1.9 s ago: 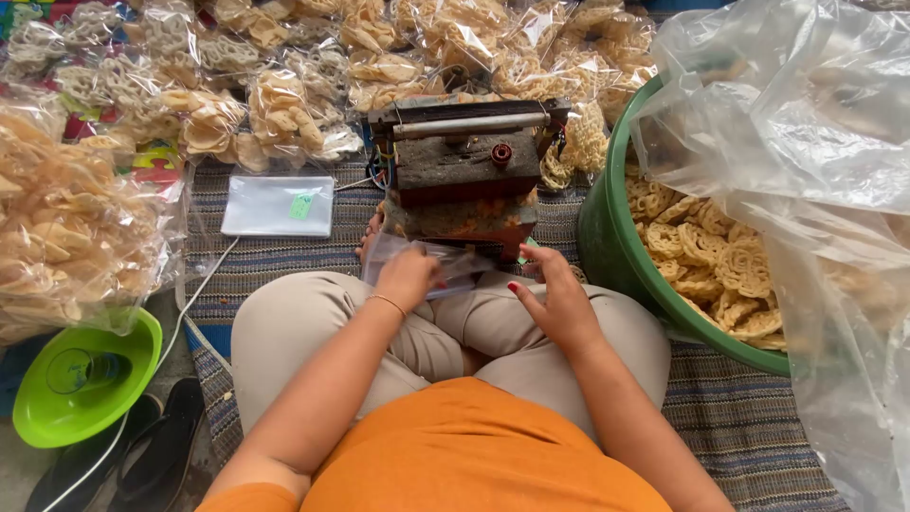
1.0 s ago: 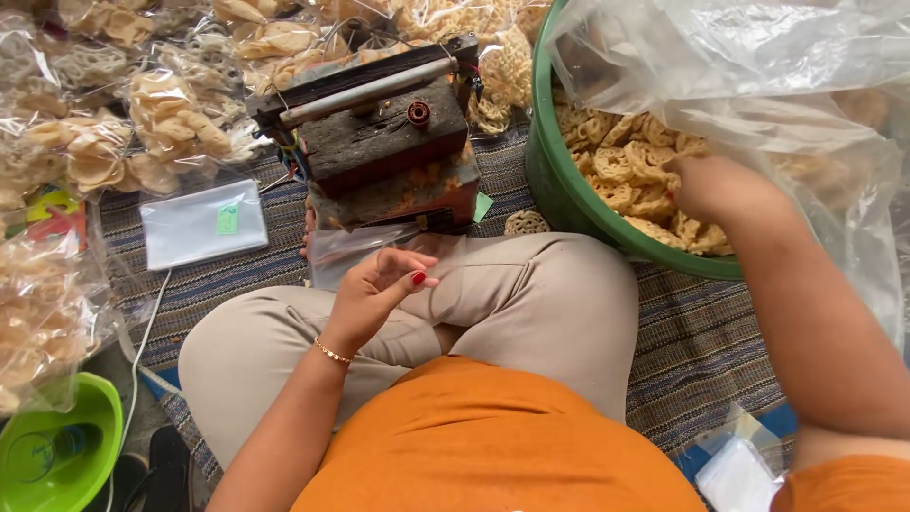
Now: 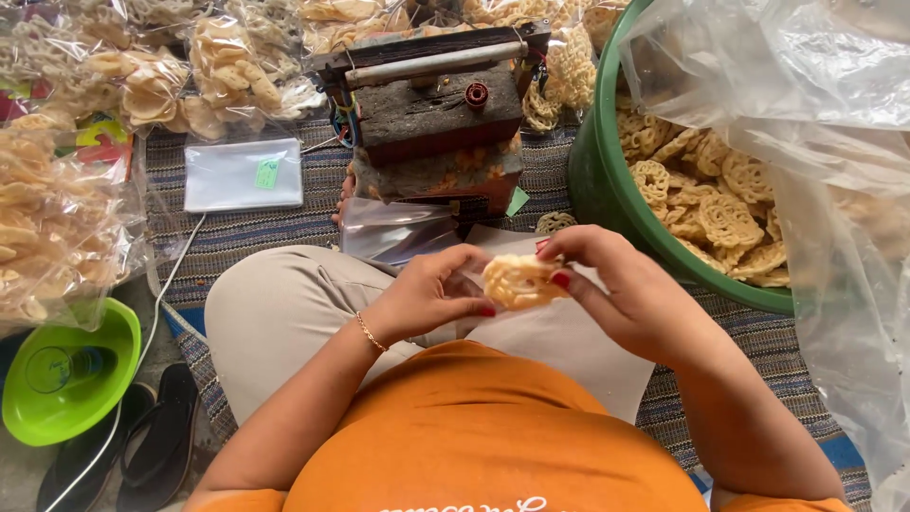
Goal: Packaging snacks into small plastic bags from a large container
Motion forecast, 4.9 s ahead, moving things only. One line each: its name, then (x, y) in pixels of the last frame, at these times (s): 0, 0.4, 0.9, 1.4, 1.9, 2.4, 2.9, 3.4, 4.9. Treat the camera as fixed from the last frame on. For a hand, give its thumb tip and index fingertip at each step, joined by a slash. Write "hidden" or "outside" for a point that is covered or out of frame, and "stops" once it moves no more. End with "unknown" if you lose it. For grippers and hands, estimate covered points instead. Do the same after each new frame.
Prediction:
small clear plastic bag: (498, 287) (501, 284) (470, 243) (488, 266) (491, 276) (492, 275) (478, 262) (475, 253) (480, 259)
round lattice cracker: (522, 282) (497, 293) (469, 253) (488, 274) (481, 287) (478, 301) (472, 293) stops
round lattice cracker: hidden hidden hidden (535, 199) (520, 238) (503, 263) (477, 256) stops
left hand: (493, 308)/(492, 270) (497, 326)/(507, 260) (468, 273)/(469, 230) (484, 297)/(491, 253) (485, 288)/(485, 254) (484, 314)/(496, 262) (467, 281)/(475, 236) (466, 270)/(465, 231) (469, 275)/(475, 236)
right hand: (559, 271)/(547, 248) (506, 295)/(519, 262) (717, 222)/(732, 205) (563, 204)/(571, 159) (535, 235)/(540, 202) (517, 261)/(533, 229) (648, 177)/(631, 168) (720, 204)/(700, 199) (663, 172)/(686, 164)

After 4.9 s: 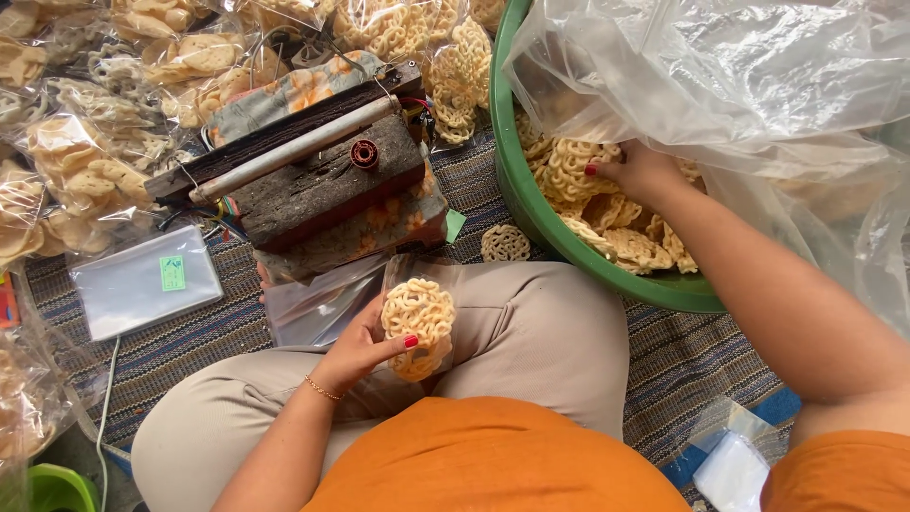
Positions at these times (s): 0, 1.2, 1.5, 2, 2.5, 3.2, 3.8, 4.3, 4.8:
small clear plastic bag: (419, 317) (413, 320) (417, 316) (416, 327) (393, 355) (398, 389) (415, 412) (419, 450) (415, 452)
round lattice cracker: (418, 350) (410, 354) (416, 351) (417, 361) (409, 375) (407, 412) hidden hidden hidden
round lattice cracker: (418, 311) (411, 311) (415, 306) (415, 321) (405, 343) (407, 387) hidden hidden hidden
round lattice cracker: hidden hidden (620, 160) (502, 239) (387, 336) (399, 365) (410, 418) (416, 446) (410, 451)
left hand: (411, 341)/(409, 291) (407, 341)/(402, 288) (410, 337)/(406, 286) (406, 352)/(413, 299) (400, 364)/(398, 300) (403, 384)/(410, 334) (413, 436)/(415, 369) (365, 472)/(355, 416) (339, 473)/(338, 472)
right hand: (589, 165)/(613, 147) (584, 165)/(609, 158) (614, 177)/(641, 149) (525, 252)/(519, 211) (379, 346)/(394, 322) (419, 376)/(420, 333) (449, 454)/(457, 388) (468, 436)/(476, 434) (503, 426)/(513, 416)

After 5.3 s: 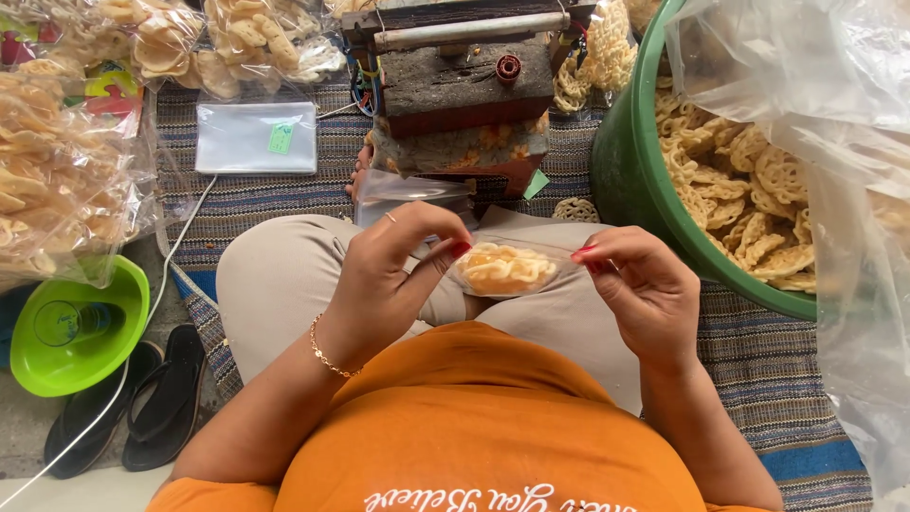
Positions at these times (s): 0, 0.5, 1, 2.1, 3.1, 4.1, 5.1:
small clear plastic bag: (509, 267) (500, 235) (482, 201) (480, 130) (461, 173) (455, 242) hidden
round lattice cracker: hidden hidden (476, 239) (483, 172) hidden (470, 290) hidden
round lattice cracker: hidden hidden (477, 208) (480, 140) hidden (457, 254) hidden
round lattice cracker: (506, 266) (499, 234) (482, 183) (479, 110) (463, 172) (440, 218) hidden
left hand: (461, 242)/(464, 241) (448, 228)/(451, 231) (446, 136)/(456, 138) (422, 73)/(419, 82) (438, 164)/(436, 164) (439, 249)/(418, 196) (431, 231)/(431, 223)
right hand: (585, 261)/(590, 256) (548, 240)/(551, 236) (540, 143)/(538, 148) (524, 51)/(528, 55) (547, 160)/(551, 148) (491, 284)/(485, 261) (530, 192)/(544, 165)

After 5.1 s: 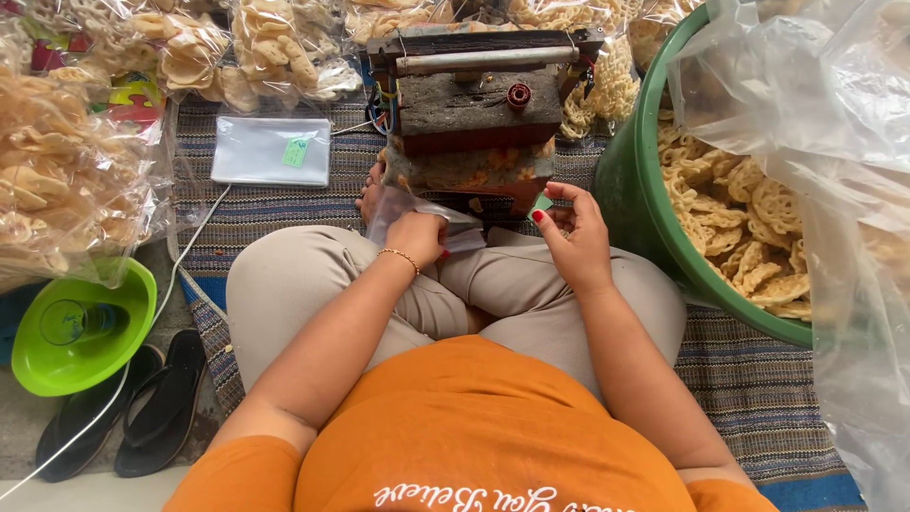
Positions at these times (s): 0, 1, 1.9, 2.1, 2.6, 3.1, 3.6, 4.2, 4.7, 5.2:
small clear plastic bag: (424, 228) (499, 274) (476, 241) (487, 253) (508, 282) (509, 268) (484, 242) (487, 246) (489, 266) (496, 270)
round lattice cracker: hidden hidden (740, 195) (706, 206) (530, 278) (503, 285) (481, 255) (485, 257) (484, 277) (485, 284)
large round lattice cracker: hidden hidden hidden hidden hidden hidden hidden (733, 217) (550, 180) (522, 232)
left hand: (440, 246)/(440, 239) (492, 297)/(488, 289) (479, 262)/(470, 251) (489, 274)/(477, 261) (501, 299)/(496, 281) (492, 283)/(507, 264) (467, 248)/(481, 228) (470, 247)/(486, 228) (477, 269)/(492, 247) (491, 270)/(497, 250)
right hand: (539, 212)/(553, 187) (583, 268)/(581, 242) (758, 241)/(748, 223) (761, 232)/(764, 212) (580, 282)/(574, 278) (539, 266)/(529, 257) (680, 240)/(715, 218) (771, 219)/(783, 211) (575, 197)/(610, 151) (547, 228)/(542, 209)

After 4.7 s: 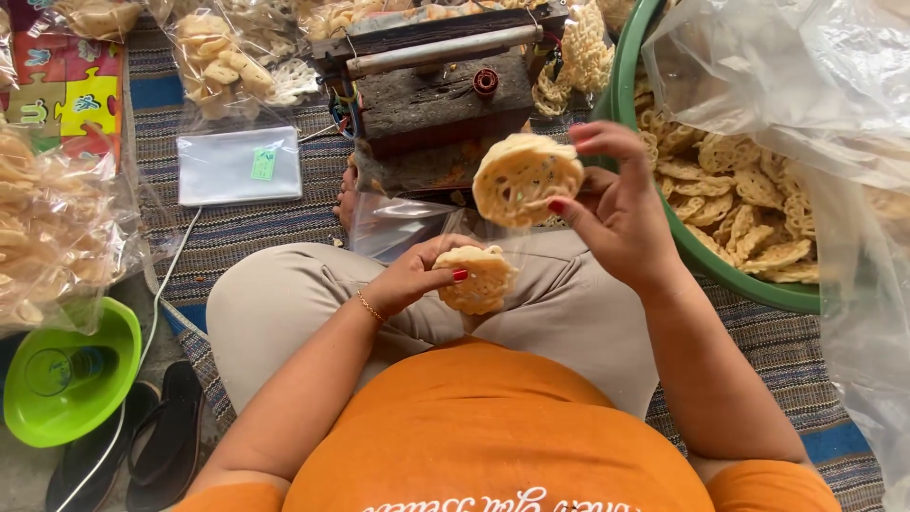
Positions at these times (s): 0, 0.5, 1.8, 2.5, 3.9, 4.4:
small clear plastic bag: (478, 267) (485, 272) (476, 293) (482, 288) (493, 274) (480, 255)
round lattice cracker: (473, 279) (475, 288) (465, 309) (462, 311) (483, 304) (477, 294)
large round lattice cracker: (528, 181) (505, 235) (483, 287) (491, 281) (495, 266) (481, 245)
left hand: (465, 272)/(478, 247) (479, 274)/(483, 250) (479, 290)/(482, 262) (484, 287)/(486, 253) (489, 289)/(503, 231) (471, 289)/(476, 223)
right hand: (555, 195)/(587, 144) (530, 227)/(523, 209) (493, 327)/(489, 270) (504, 281)/(503, 238) (642, 203)/(647, 179) (725, 233)/(688, 232)

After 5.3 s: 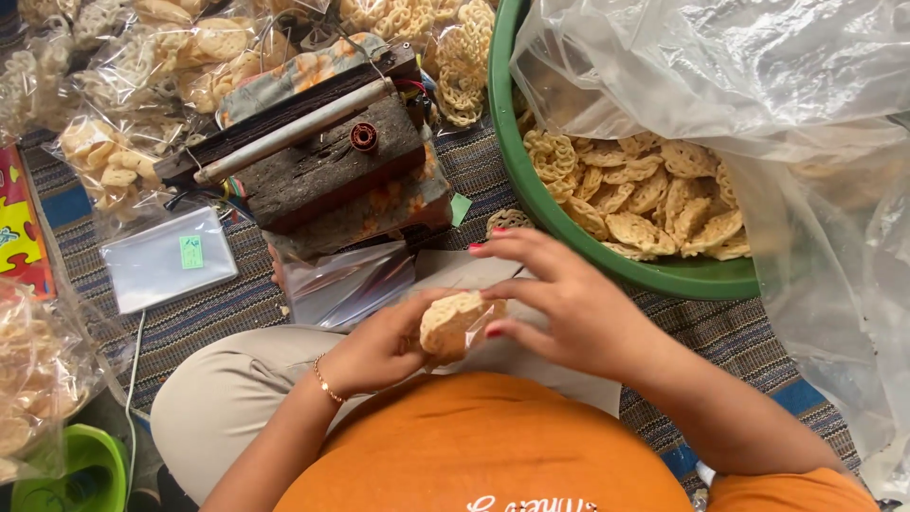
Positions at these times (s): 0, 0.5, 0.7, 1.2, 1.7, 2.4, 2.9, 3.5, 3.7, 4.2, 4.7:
small clear plastic bag: (455, 324) (445, 341) (416, 314) (398, 293) (402, 294) (402, 294) (405, 298) (412, 320) (408, 329) (407, 325) (401, 319)
round lattice cracker: (427, 348) (432, 349) (412, 335) (403, 321) (403, 321) (404, 321) (407, 325) (415, 337) (409, 348) (403, 343) (400, 349)
large round lattice cracker: (459, 321) (482, 326) (710, 200) hidden hidden hidden hidden hidden hidden hidden hidden
small lattice cracker: hidden hidden hidden hidden hidden hidden hidden (503, 231) (463, 258) (416, 306) (407, 323)
small lattice cracker: hidden hidden hidden hidden hidden hidden hidden (588, 271) (540, 276) (530, 258) (521, 241)
left hand: (440, 351)/(462, 295) (413, 363)/(453, 306) (413, 343)/(413, 277) (400, 327)/(394, 282) (403, 327)/(399, 282) (406, 327)/(402, 282) (406, 329)/(404, 285) (412, 343)/(419, 306) (406, 355)/(413, 317) (402, 334)/(410, 287) (396, 334)/(404, 290)
right hand: (484, 330)/(483, 297) (540, 315)/(524, 293) (740, 195)/(759, 171) (575, 180)/(587, 156) (627, 163)/(628, 170) (578, 173)/(570, 159) (628, 195)/(648, 186) (538, 230)/(549, 203) (487, 246)/(480, 225) (427, 329)/(416, 271) (497, 198)/(477, 161)

